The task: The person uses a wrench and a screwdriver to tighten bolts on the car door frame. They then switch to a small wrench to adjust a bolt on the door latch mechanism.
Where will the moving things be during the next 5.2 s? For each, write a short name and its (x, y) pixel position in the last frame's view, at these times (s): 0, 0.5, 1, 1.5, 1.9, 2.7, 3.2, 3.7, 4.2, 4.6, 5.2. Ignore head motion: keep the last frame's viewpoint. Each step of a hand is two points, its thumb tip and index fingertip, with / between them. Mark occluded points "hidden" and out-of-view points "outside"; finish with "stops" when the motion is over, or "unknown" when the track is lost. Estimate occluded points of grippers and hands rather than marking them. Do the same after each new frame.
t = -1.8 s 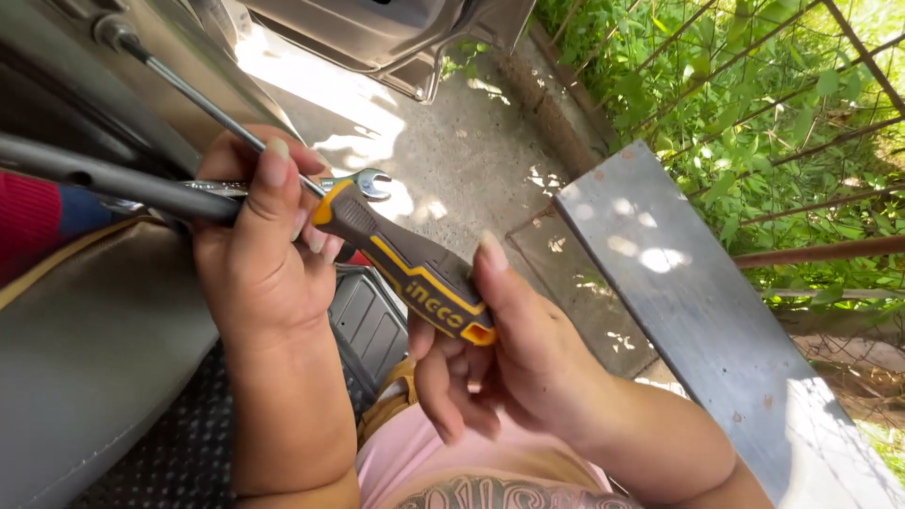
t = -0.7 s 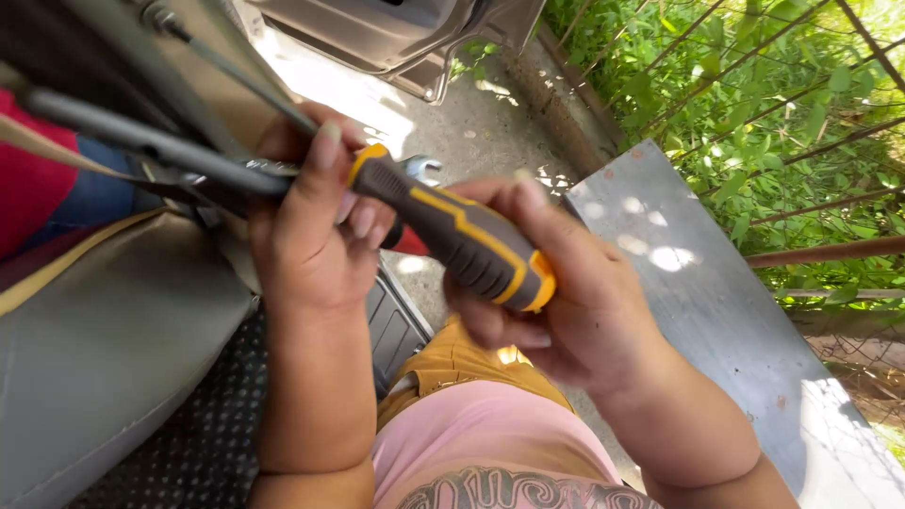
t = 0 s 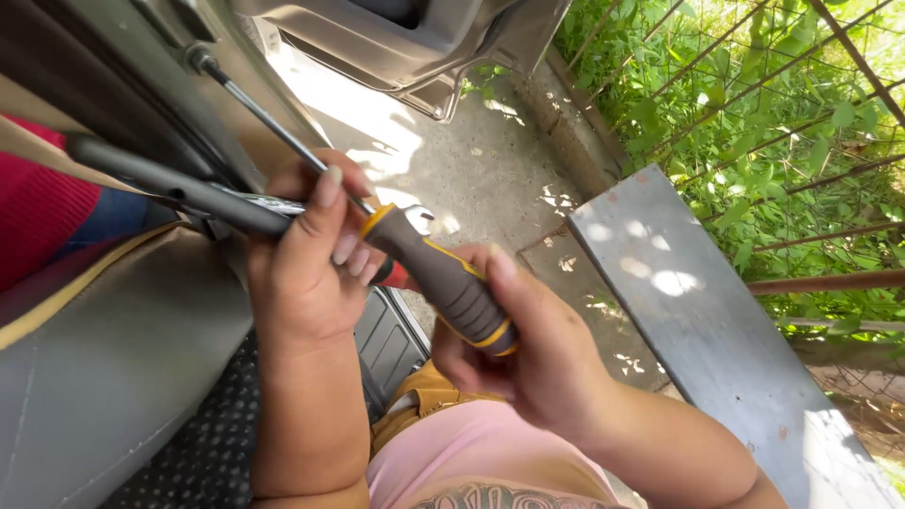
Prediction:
gray and yellow screwdriver: (382, 226) (402, 205) (384, 218) (367, 214) (365, 217) (419, 167) (361, 173) (650, 406) (695, 355) outside outside
small silver open-end wrench: (276, 205) (292, 205) (301, 207) (271, 197) (268, 199) (256, 225) (224, 214) (284, 240) (377, 255) (574, 232) (681, 296)
black detailing brush with red collar: (247, 215) (258, 212) (248, 210) (224, 203) (217, 201) (210, 235) (201, 227) (251, 256) (402, 265) (589, 253) (676, 306)
left hand: (329, 176)/(355, 197) (340, 183)/(379, 154) (338, 171)/(340, 186) (308, 161)/(331, 182) (310, 159)/(314, 174) (277, 189)/(312, 116) (262, 175)/(289, 110) (327, 233)/(348, 197) (445, 264)/(460, 238) (620, 277)/(638, 248) (676, 313)/(664, 306)
right hand: (496, 261)/(419, 291) (520, 218)/(444, 253) (427, 320)/(463, 249) (478, 260)/(446, 224) (436, 310)/(446, 276) (491, 267)/(487, 175) (455, 283)/(387, 205) (643, 424)/(625, 391) (701, 392)/(734, 345) outside outside

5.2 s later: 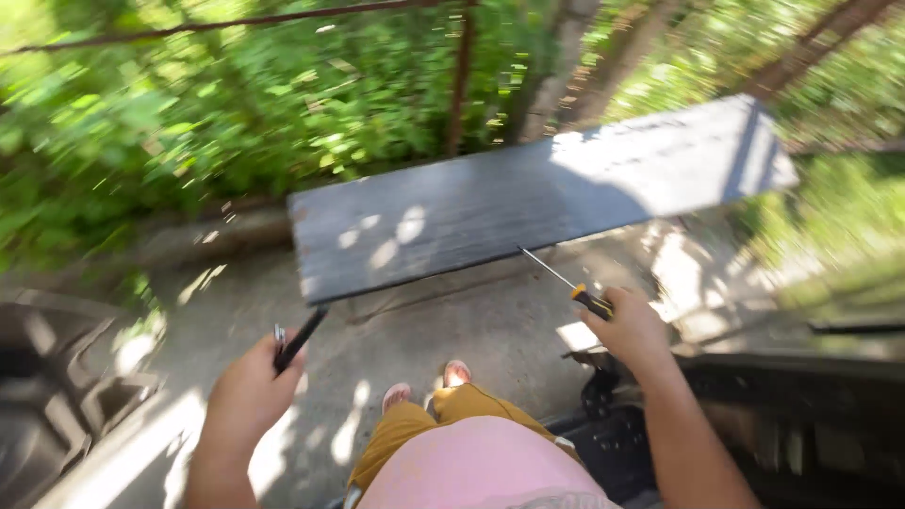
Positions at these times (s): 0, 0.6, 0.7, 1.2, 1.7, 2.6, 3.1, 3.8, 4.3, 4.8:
gray and yellow screwdriver: (580, 294) (622, 394) (571, 380) (326, 332) (128, 357) (239, 319) (217, 287) (248, 260) (280, 255) (393, 261)
small silver open-end wrench: (280, 342) (288, 311) (290, 304) (297, 278) (96, 321) (248, 313) (220, 274) (261, 241) (300, 234) (268, 240)
black detailing brush with red collar: (294, 345) (306, 323) (387, 333) (297, 322) (64, 328) (152, 294) (196, 277) (228, 248) (299, 258) (381, 248)
left hand: (298, 354)/(298, 348) (345, 327)/(362, 329) (432, 331)/(443, 315) (321, 284)/(322, 311) (111, 303)/(135, 341) (212, 279)/(229, 316) (202, 259)/(208, 269) (250, 238)/(236, 247) (276, 219)/(273, 236) (207, 209)/(236, 222)
right hand: (580, 312)/(605, 322) (598, 410)/(596, 408) (549, 416)/(560, 398) (481, 404)/(474, 369) (724, 385)/(763, 351) outside outside outside outside outside

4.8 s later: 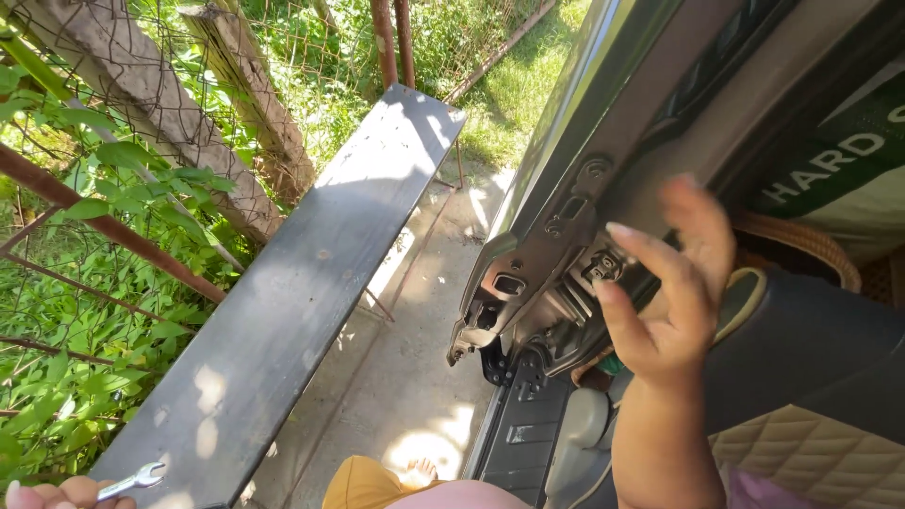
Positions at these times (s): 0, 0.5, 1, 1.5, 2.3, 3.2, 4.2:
gray and yellow screwdriver: (205, 479) (318, 432) (439, 367) (522, 394) (607, 501) outside (623, 307)
small silver open-end wrench: (110, 489) (253, 420) (374, 382) (493, 390) outside outside hidden
black detailing brush with red collar: (188, 472) (266, 424) (355, 397) (387, 408) (509, 420) (704, 499) (701, 490)
left hand: (22, 496)/(57, 497) (304, 391)/(309, 405) (378, 351)/(404, 337) (424, 379)/(430, 348) (515, 381)/(525, 382) (400, 351)/(398, 323) (560, 217)/(605, 217)
right hand: (612, 281)/(621, 240) (410, 489)/(385, 382) (419, 398)/(415, 376) (498, 433)/(503, 418) (586, 502)/(601, 460) outside/(691, 501) (604, 362)/(648, 312)

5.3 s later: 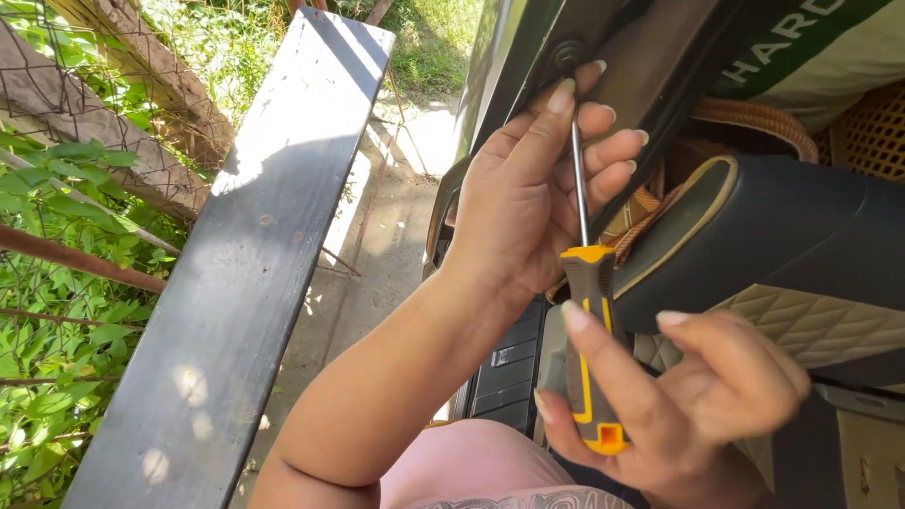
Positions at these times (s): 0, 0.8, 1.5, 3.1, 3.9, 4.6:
gray and yellow screwdriver: (588, 263) (533, 252) (561, 233) (541, 196) (823, 387) (708, 375)
left hand: (566, 95)/(593, 76) (533, 122)/(624, 133) (585, 208)/(624, 127) (563, 177)/(594, 147) (566, 180)/(562, 105) (538, 162)/(557, 133)
right hand: (554, 395)/(576, 326) (479, 402)/(478, 399) (567, 378)/(546, 382) (515, 444)/(538, 427) (818, 408)/(837, 394) (725, 403)/(733, 391)

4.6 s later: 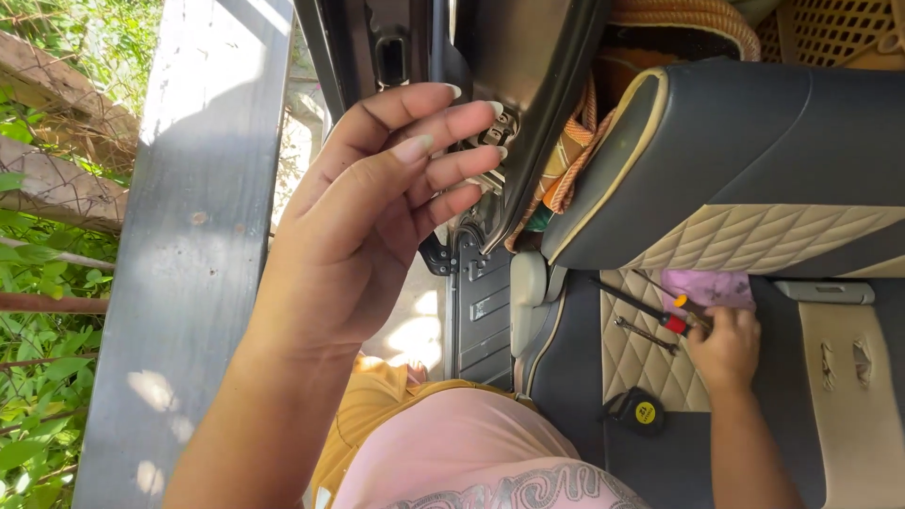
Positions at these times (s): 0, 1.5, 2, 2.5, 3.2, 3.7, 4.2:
gray and yellow screwdriver: (683, 303) (661, 331) stops
small silver open-end wrench: (646, 334) outside outside outside (547, 186) (497, 36) (470, 21)
left hand: (420, 151)/(446, 102) (381, 37)/(492, 43) (386, 13)/(508, 24) (396, 23)/(510, 34) (463, 199)/(478, 198) (418, 118)/(468, 65) (406, 221)/(374, 97)
right hand: (702, 327)/(709, 313) outside outside (502, 15)/outside (604, 196)/(642, 145) (522, 35)/(520, 15) (501, 39)/(499, 44)

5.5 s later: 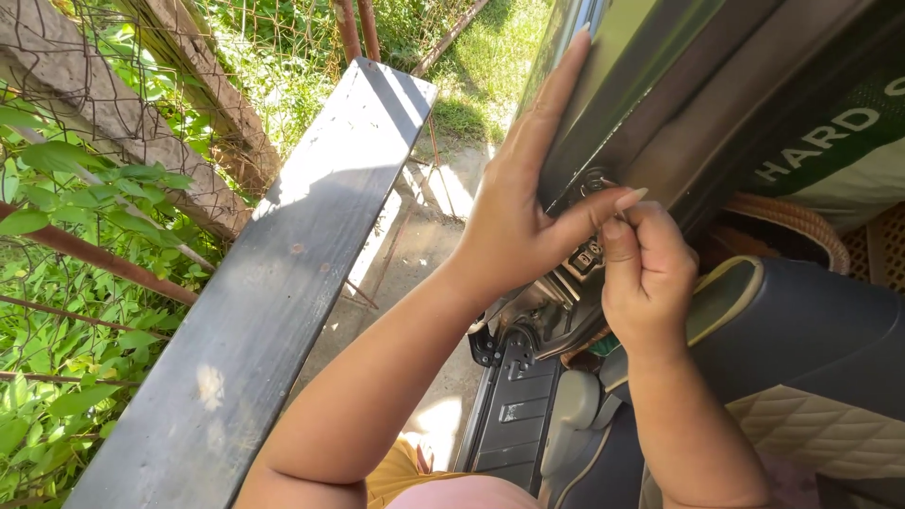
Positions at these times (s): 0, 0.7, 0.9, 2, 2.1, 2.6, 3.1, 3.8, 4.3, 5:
small silver open-end wrench: (617, 209) (637, 201) (662, 181) (713, 108) (754, 91) (701, 216) (642, 222) (714, 177) (708, 183) (610, 281)
left hand: (633, 191)/(577, 49) (622, 190)/(578, 48) (624, 187)/(578, 47) (610, 209)/(567, 77) (593, 230)/(557, 86) (597, 254)/(549, 101) (625, 233)/(552, 100) (617, 197)/(567, 103) (624, 231)/(545, 114) (593, 225)/(553, 122)
right hand: (616, 220)/(606, 235) (633, 219)/(632, 203) (663, 202)/(722, 207) (831, 58)/(737, 94) (897, 139)/(797, 154) (756, 257)/(744, 244) (704, 262)/(687, 266) (866, 192)/(743, 184) (820, 194)/(773, 175) (627, 320)/(583, 302)

